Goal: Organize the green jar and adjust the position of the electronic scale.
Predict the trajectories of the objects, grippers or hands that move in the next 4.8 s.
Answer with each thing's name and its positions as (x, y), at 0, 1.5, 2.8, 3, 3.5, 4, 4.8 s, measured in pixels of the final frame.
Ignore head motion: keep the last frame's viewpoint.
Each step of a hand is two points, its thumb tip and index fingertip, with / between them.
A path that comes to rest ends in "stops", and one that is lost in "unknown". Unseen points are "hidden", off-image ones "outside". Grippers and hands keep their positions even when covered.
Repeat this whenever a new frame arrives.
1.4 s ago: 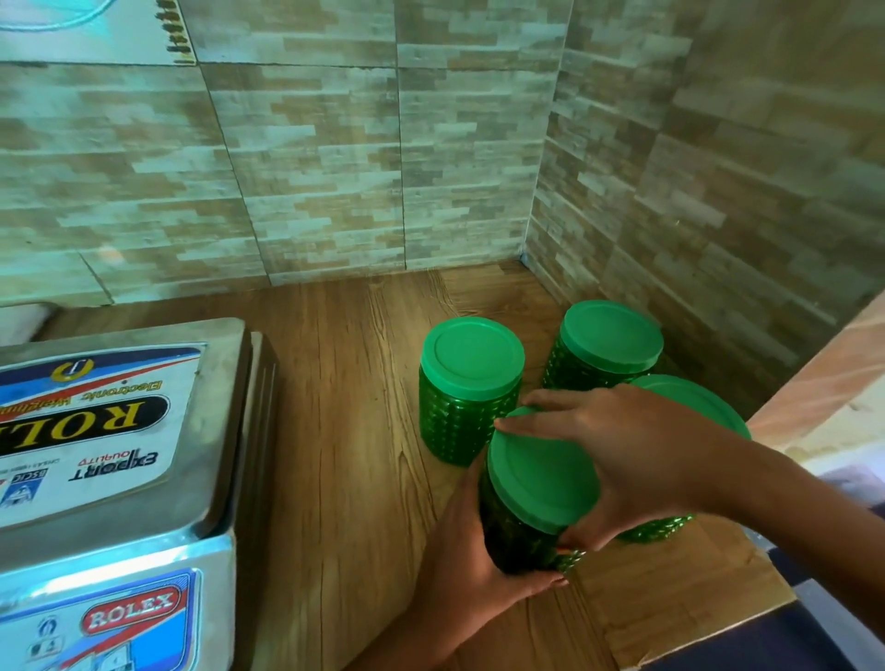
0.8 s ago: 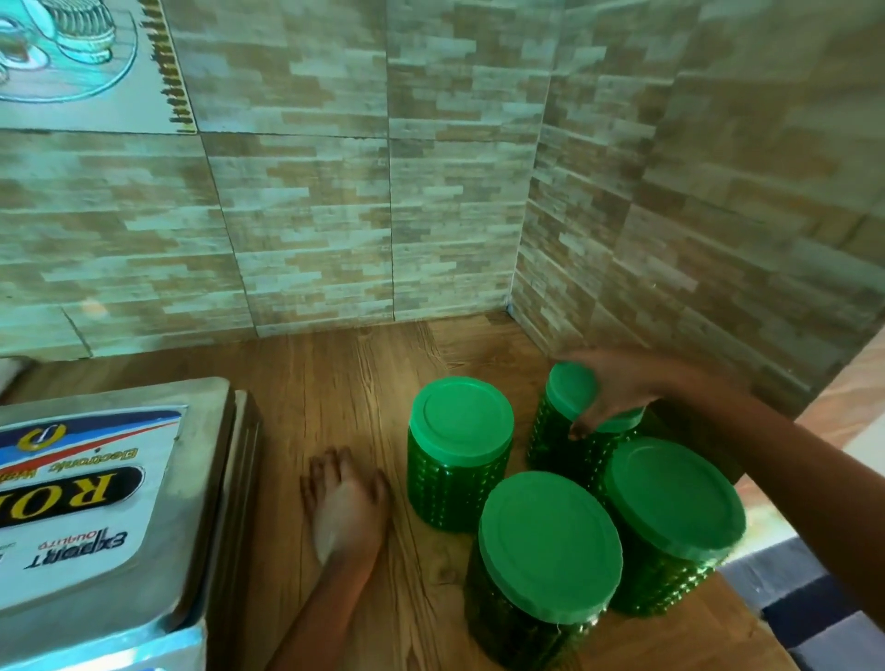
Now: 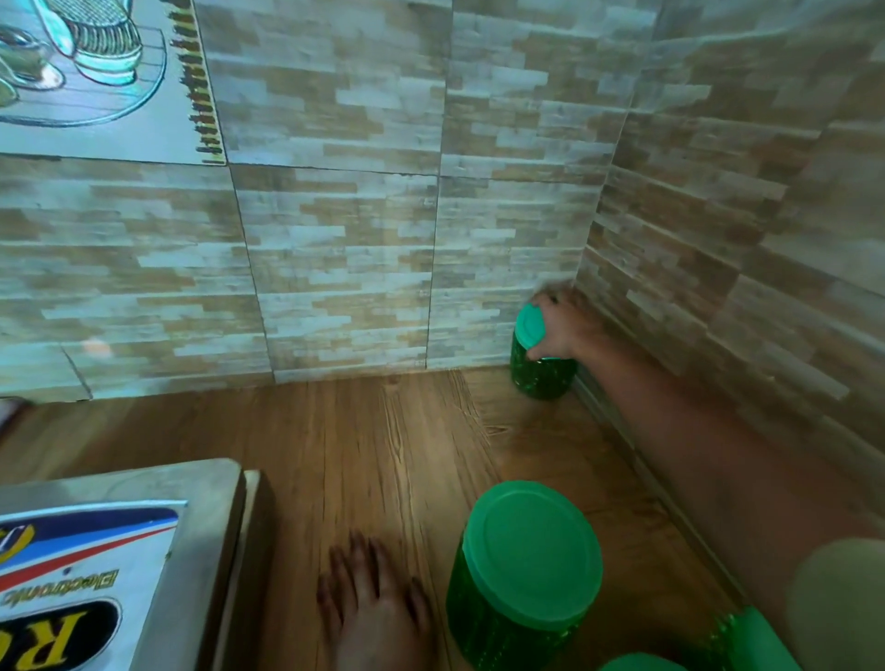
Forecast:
green jar with lid: (543, 354) (556, 340) stops
green jar with lid: (523, 578) (501, 410) (489, 354) stops
green jar with lid: (642, 664) (642, 664) (642, 664) (642, 664) outside (466, 417) (418, 361)
left hand: (416, 596)/(386, 579) (414, 574)/(373, 527) (414, 568)/(375, 524) (415, 581)/(377, 535) (416, 585)/(378, 539) (420, 578)/(379, 532) (428, 605)/(393, 590)
right hand: (527, 360)/(535, 299) (509, 440)/(484, 344) (527, 471)/(494, 418) (602, 655)/(543, 571) outside (504, 472)/(440, 351) (401, 358)/(417, 314)

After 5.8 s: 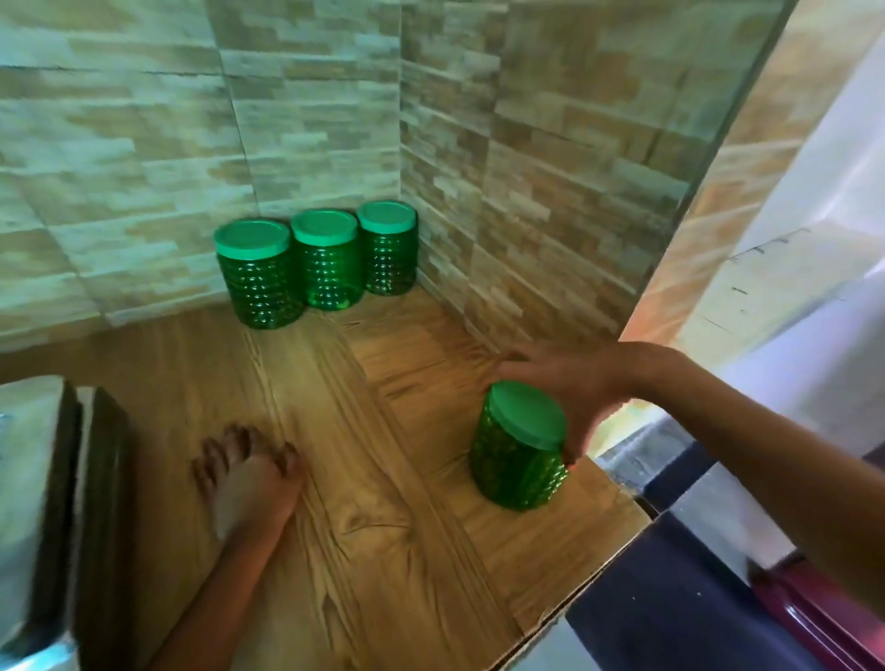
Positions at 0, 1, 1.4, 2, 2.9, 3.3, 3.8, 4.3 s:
green jar with lid: (520, 443) (153, 281) (183, 291) stops
Rolex electronic scale: (48, 526) (48, 526) (48, 526) (48, 526) (48, 526) (48, 526) (48, 526) outside
left hand: (287, 452)/(245, 438) (297, 458)/(267, 460) (297, 457)/(271, 458) (287, 449)/(257, 448) (144, 442)/(123, 381) outside unknown
right hand: (571, 475)/(474, 391) (171, 303)/(87, 229) (172, 296)/(112, 229) (197, 303)/(171, 250) (215, 426)/(192, 358) outside outside outside

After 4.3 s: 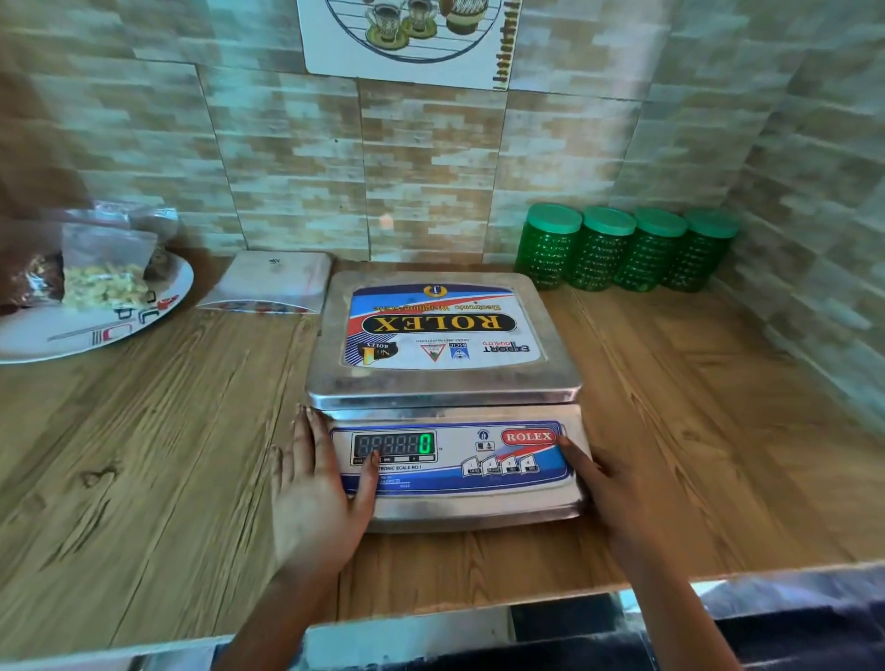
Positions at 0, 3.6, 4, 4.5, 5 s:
Rolex electronic scale: (442, 387) (442, 300) (449, 293) stops
left hand: (369, 455)/(310, 416) (353, 305)/(356, 313) (337, 314)/(336, 300) (240, 311)/(242, 291) (176, 304)/(187, 299)
right hand: (556, 446)/(554, 453) (517, 312)/(514, 305) (526, 309)/(556, 300) (371, 299)/(379, 274) (295, 300)/(294, 294)

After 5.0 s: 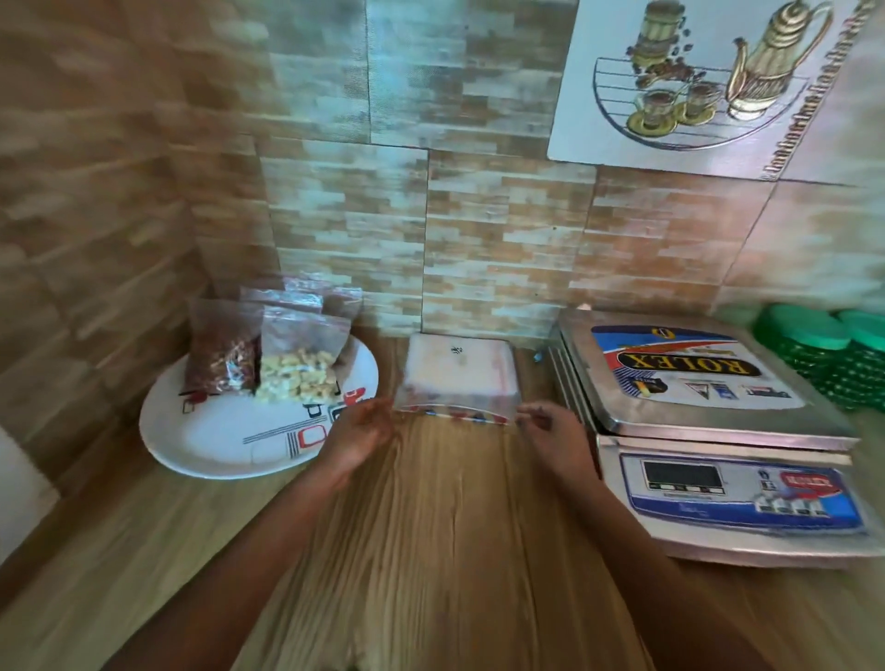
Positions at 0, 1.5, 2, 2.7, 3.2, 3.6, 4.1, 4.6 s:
left hand: (386, 414)/(389, 404) (404, 405)/(408, 387) (403, 399)/(409, 396) (409, 382)/(411, 360) (398, 391)/(405, 381) (412, 374)/(423, 360) (416, 380)/(439, 374) (420, 384)/(438, 376)
right hand: (520, 420)/(515, 410) (511, 411)/(505, 397) (495, 406)/(508, 410) (514, 386)/(515, 374) (520, 383)/(512, 388) (510, 397)/(512, 379) (499, 378)/(497, 372) (502, 385)/(498, 381)

